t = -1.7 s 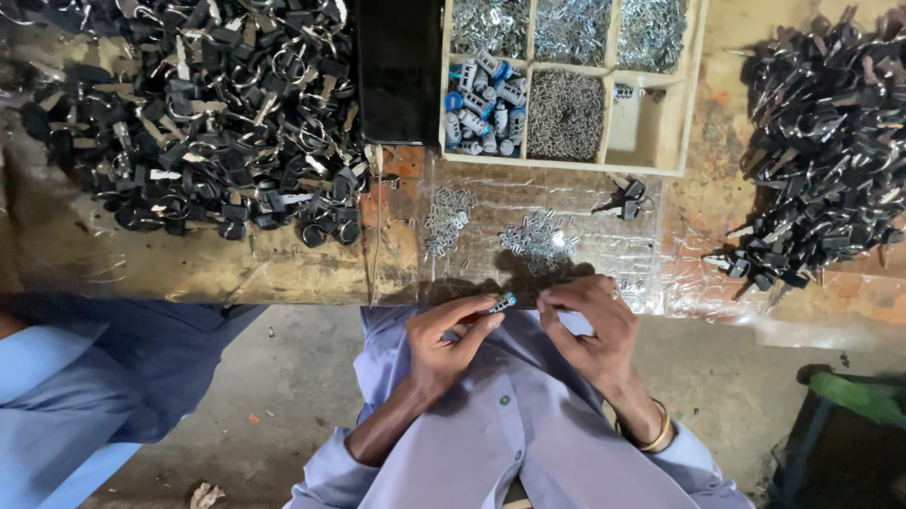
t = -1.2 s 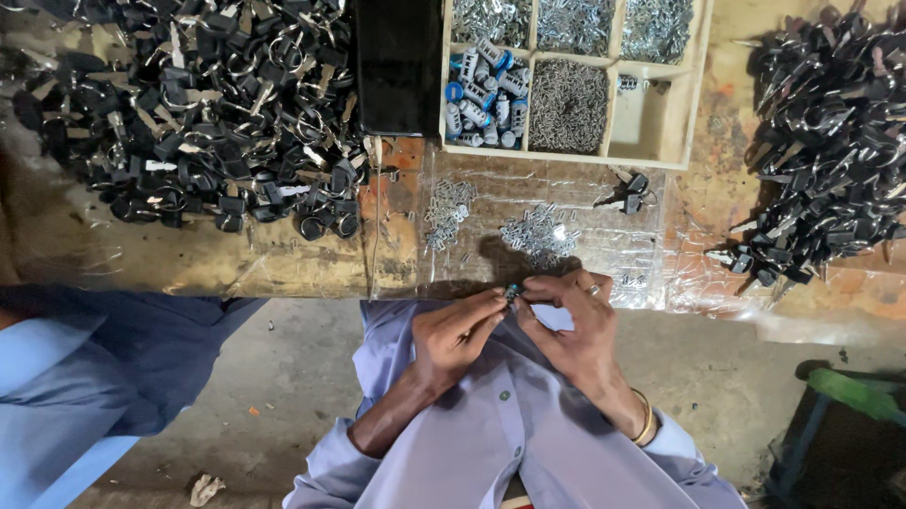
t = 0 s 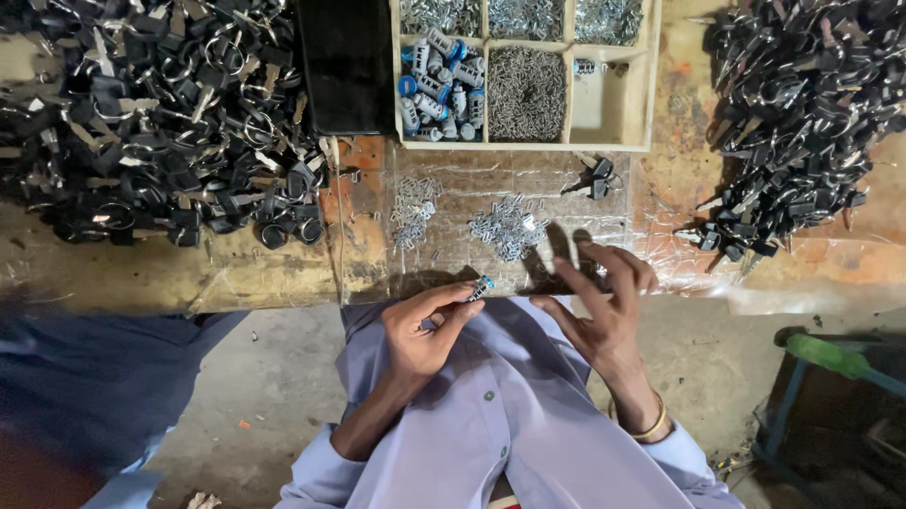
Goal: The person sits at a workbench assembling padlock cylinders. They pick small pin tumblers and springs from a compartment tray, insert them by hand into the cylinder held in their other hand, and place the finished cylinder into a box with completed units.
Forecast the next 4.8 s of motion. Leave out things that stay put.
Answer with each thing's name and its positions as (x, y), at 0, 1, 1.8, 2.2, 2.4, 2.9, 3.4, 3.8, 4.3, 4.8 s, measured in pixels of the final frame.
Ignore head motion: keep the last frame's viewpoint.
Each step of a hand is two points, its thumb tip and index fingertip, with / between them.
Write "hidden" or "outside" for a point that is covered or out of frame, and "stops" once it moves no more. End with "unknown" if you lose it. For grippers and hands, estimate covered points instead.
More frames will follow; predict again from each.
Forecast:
right hand: (535, 302)/(555, 270) (497, 310)/(501, 287) (527, 300)/(531, 286) (544, 290)/(548, 276) (527, 297)/(524, 282) (498, 304)/(501, 288) (504, 306)/(506, 295) (497, 306)/(504, 295) (563, 306)/(581, 277) (558, 303)/(557, 288)

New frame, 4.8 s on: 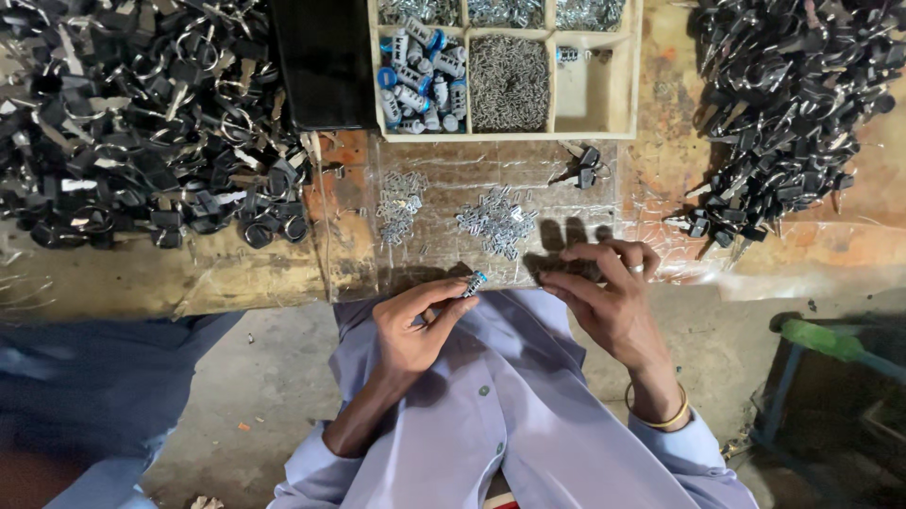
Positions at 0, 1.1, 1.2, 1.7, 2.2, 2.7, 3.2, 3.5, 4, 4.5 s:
bunch of black-headed keys: (583, 167) (583, 167) (583, 167) (583, 167) (583, 167) (583, 167) (594, 174) (571, 261) (514, 283) outside
right hand: (549, 293)/(548, 278) (499, 296)/(500, 284) (495, 293)/(498, 281) (491, 289)/(494, 261) (489, 295)/(486, 284) (482, 310)/(486, 277) (587, 205)/(604, 186) (549, 275)/(553, 257) (495, 300)/(488, 283) outside

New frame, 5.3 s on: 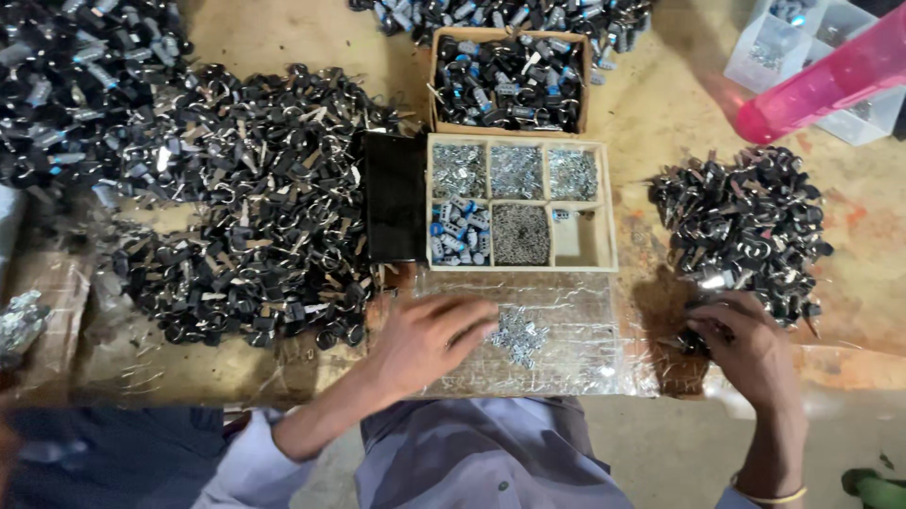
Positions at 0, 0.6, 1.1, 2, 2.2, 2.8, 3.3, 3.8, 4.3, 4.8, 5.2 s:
blue-capped lock cylinder: (562, 215) hidden hidden (509, 253) (509, 246) (513, 237) (513, 240) (511, 242) (508, 247) (509, 247) (512, 238)
bunch of black-headed keys: (694, 339) (680, 334) (711, 342) (606, 308) (570, 301) stops
left hand: (491, 328)/(493, 315) (550, 227)/(565, 217) (552, 223)/(566, 218) (509, 262)/(510, 244) (508, 254)/(508, 234) (510, 253)/(511, 231) (507, 255)/(504, 235) stops
right hand: (692, 324)/(697, 306) (686, 336)/(696, 323) (707, 329)/(715, 328) (586, 299)/(599, 291) (569, 270)/(574, 258) (538, 239)/(537, 223) (533, 233)/(537, 223) (531, 243)/(529, 234) (524, 248)/(515, 241) (523, 251)/(514, 241) (535, 247)/(532, 233)

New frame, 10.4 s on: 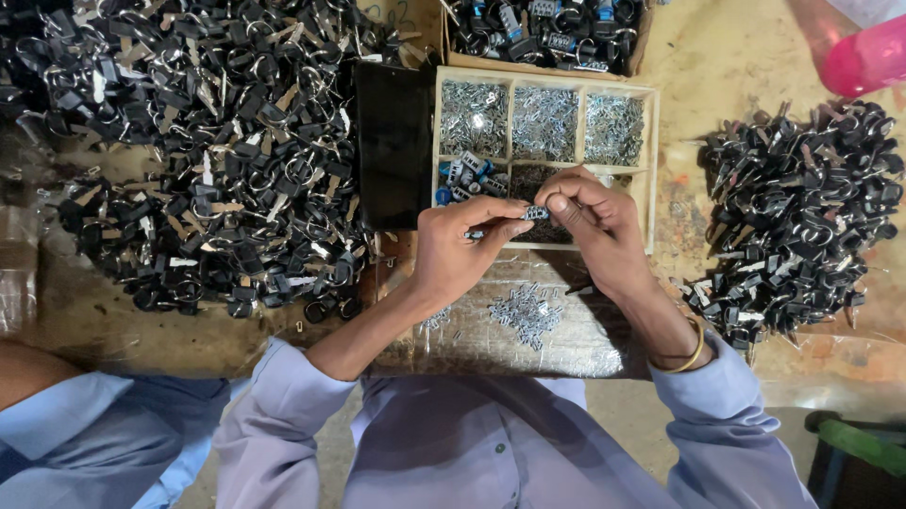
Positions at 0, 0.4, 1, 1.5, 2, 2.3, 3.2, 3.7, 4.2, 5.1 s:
blue-capped lock cylinder: (535, 213) (531, 214) (536, 211) (462, 314) (484, 371) (488, 369) (505, 371) (499, 370) (499, 369) (506, 373)
left hand: (524, 222)/(521, 206) (522, 223)/(522, 207) (520, 223)/(517, 208) (454, 326)/(444, 309) (477, 386)/(469, 364) (482, 382)/(475, 364) (496, 385)/(491, 371) (492, 384)/(484, 367) (494, 384)/(485, 367) (501, 385)/(494, 371)
right hand: (551, 203)/(542, 205) (546, 208)/(535, 200) (605, 291)/(604, 272) (510, 373)/(530, 350) (513, 390)/(523, 357) (525, 390)/(521, 378) (564, 375)/(568, 357) (579, 383)/(580, 376) (600, 368)/(607, 357) (528, 380)/(539, 361)

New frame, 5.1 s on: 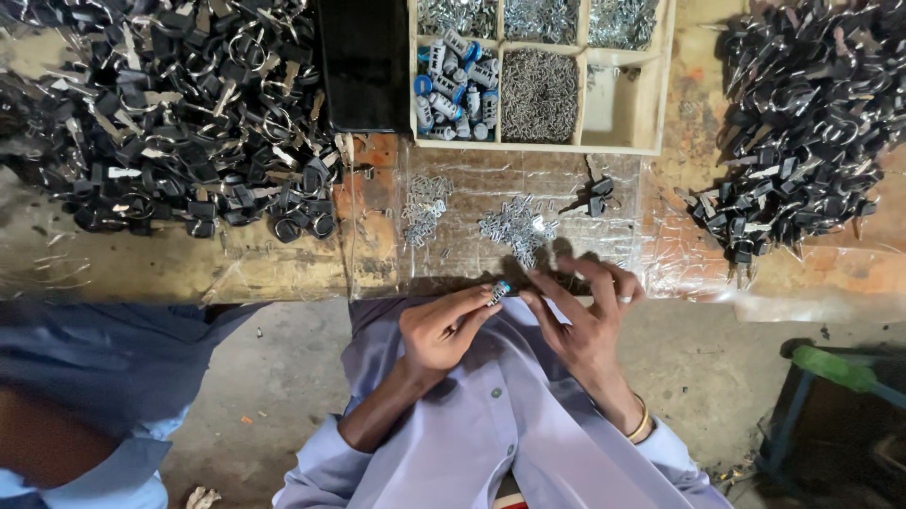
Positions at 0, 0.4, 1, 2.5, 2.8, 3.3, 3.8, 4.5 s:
blue-capped lock cylinder: (497, 293) (495, 291) (494, 289) (500, 289) (505, 299) (500, 292) (506, 294) (517, 301)
left hand: (491, 306)/(484, 290) (489, 305)/(481, 290) (490, 304)/(481, 288) (487, 308)/(485, 294) (497, 313)/(491, 299) (495, 307)/(485, 289) (487, 311)/(491, 298) (503, 317)/(503, 301)
right hand: (520, 299)/(531, 278) (529, 304)/(531, 290) (517, 296)/(511, 284) (507, 306)/(516, 288) (572, 297)/(591, 275) (532, 314)/(536, 304) (513, 318)/(519, 307) (529, 317)/(537, 309)

